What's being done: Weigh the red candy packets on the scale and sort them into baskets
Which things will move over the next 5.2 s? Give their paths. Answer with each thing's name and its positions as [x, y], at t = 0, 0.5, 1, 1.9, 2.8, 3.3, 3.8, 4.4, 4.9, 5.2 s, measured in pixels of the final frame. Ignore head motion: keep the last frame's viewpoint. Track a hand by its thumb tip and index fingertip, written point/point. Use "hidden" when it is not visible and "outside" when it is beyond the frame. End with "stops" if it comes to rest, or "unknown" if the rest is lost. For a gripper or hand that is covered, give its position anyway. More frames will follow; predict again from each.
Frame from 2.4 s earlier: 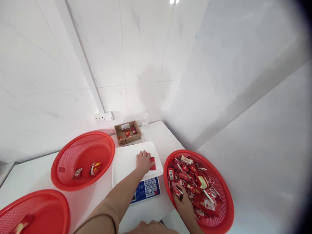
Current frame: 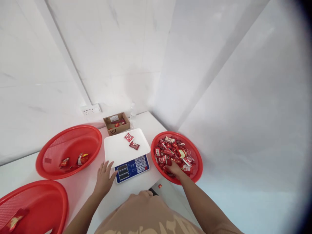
red and white candy packet: hidden hidden [171, 158] [135, 152] [125, 151] stops
small bunch of red candy packets: hidden hidden hidden [119, 162] [123, 167] [122, 168] [122, 169] [118, 171] [120, 170] [121, 170]
orange-red candy packet: hidden hidden hidden hidden hidden hidden hidden [146, 144] [140, 147] [135, 154]
left hand: [114, 170]/[113, 162] [119, 170]/[118, 163] [122, 167]/[122, 161] [120, 161]/[122, 161] [124, 164]/[125, 164] [124, 165]/[124, 165] stops

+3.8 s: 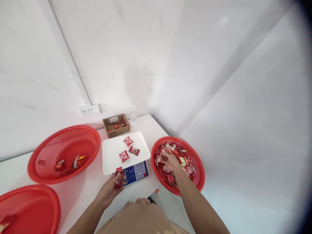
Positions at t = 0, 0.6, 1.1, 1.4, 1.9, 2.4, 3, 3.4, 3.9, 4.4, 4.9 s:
small bunch of red candy packets: [119, 177] [116, 178] [117, 178] [119, 177] [116, 180] [116, 179] [115, 181] [117, 181] [121, 184] [123, 182] [123, 182]
small dark red candy packet: hidden [139, 140] [139, 140] [139, 140] [139, 140] [137, 140] [140, 142] [144, 149] [169, 156] hidden hidden
orange-red candy packet: hidden [147, 153] [140, 157] [135, 165] [138, 153] [136, 149] stops
left hand: [121, 173]/[122, 173] [118, 173]/[119, 173] [119, 173]/[120, 174] [120, 173]/[121, 173] [118, 174]/[119, 175] [117, 173]/[118, 175] [117, 174]/[118, 175] [119, 174]/[121, 176] [125, 178]/[126, 179] stops
right hand: [162, 150]/[163, 150] [145, 149]/[147, 149] [140, 153]/[142, 155] [135, 159]/[137, 160] [142, 147]/[142, 141] [137, 145]/[137, 145] [142, 145]/[142, 140] [140, 150]/[141, 151] [166, 158]/[167, 159] [161, 165]/[162, 156] unknown

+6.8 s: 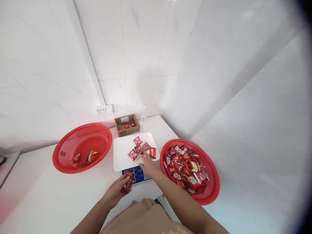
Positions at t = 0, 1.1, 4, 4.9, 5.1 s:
red and white candy packet: [133, 155] [133, 155] [133, 155] [132, 151] [112, 147]
small bunch of red candy packets: [128, 181] [140, 189] hidden hidden hidden
left hand: [130, 176]/[131, 176] [141, 174]/[144, 184] [89, 172]/[89, 166] [129, 156]/[135, 151] [111, 150]/[113, 144]
right hand: [139, 164]/[138, 154] [137, 182]/[137, 184] [175, 171]/[175, 168] stops

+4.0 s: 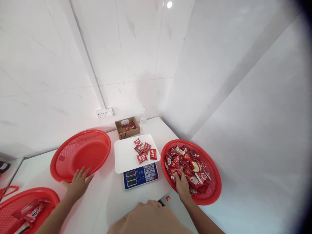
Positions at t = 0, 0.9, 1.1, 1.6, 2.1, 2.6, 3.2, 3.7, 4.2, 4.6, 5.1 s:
dark red candy packet: [138, 150] [138, 150] [138, 150] hidden hidden hidden [148, 157] [143, 158] [138, 156] [134, 156] [134, 156]
red and white candy packet: [142, 158] [132, 152] [114, 149] [103, 157] stops
orange-red candy packet: [147, 148] [147, 148] [147, 148] [147, 146] [147, 144] [145, 143] [157, 153] [154, 153] [142, 149] [135, 147] hidden
red candy packet with yellow lettering: [153, 154] [153, 154] [153, 154] [153, 154] [153, 154] [153, 154] [160, 159] [157, 158] [155, 157] [152, 160] [142, 153]
left hand: [91, 175]/[91, 169] [130, 158]/[136, 153] [112, 153]/[114, 147] [150, 150]/[145, 140] [149, 147]/[147, 142] [145, 145]/[142, 138] [157, 159]/[159, 153] [154, 158]/[153, 153] [145, 152]/[143, 143] [156, 164]/[156, 159] [145, 159]/[144, 146]

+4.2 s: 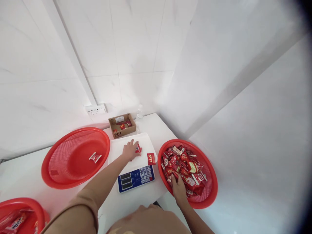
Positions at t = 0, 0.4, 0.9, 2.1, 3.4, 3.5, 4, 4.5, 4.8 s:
orange-red candy packet: [138, 150] [130, 148] hidden hidden hidden hidden hidden hidden hidden
red candy packet with yellow lettering: [151, 159] [149, 161] [137, 154] hidden hidden hidden hidden hidden hidden
left hand: [141, 154]/[139, 143] [152, 166]/[152, 160] [141, 161]/[140, 147] [126, 148]/[126, 145] [98, 164]/[97, 159] [93, 169]/[95, 168] [74, 180]/[72, 180] [99, 169]/[100, 165] [122, 178]/[124, 173]
right hand: [173, 174]/[172, 171] [173, 174]/[173, 171] [172, 174]/[172, 171] [173, 174]/[173, 171] [173, 173]/[174, 169] [172, 171]/[173, 167] [149, 157]/[152, 149] [167, 171]/[173, 162] [165, 171]/[171, 157]

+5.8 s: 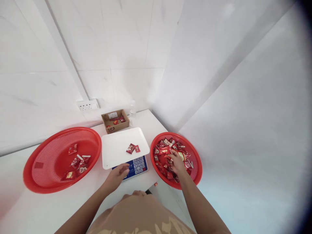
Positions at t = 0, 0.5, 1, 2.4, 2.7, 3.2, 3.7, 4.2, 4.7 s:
red candy packet with yellow lettering: [164, 151] [132, 161] [113, 164] [120, 141] stops
handful of red candy packets: hidden [137, 166] [136, 152] [139, 175] [135, 179] [136, 175] [132, 179] [129, 179] [124, 181]
left hand: [129, 169]/[130, 166] [128, 157]/[128, 155] [113, 159]/[113, 159] [132, 172]/[135, 173] [135, 178]/[135, 177] [135, 180]/[135, 173] [133, 184]/[131, 176] [133, 185]/[132, 175] [127, 173]/[126, 174]
right hand: [168, 154]/[170, 151] [135, 162]/[135, 154] [136, 150]/[137, 148] [145, 174]/[144, 163] [135, 184]/[131, 172] [143, 170]/[141, 158] [163, 164]/[163, 160] [166, 161]/[166, 153] [165, 159]/[164, 157]

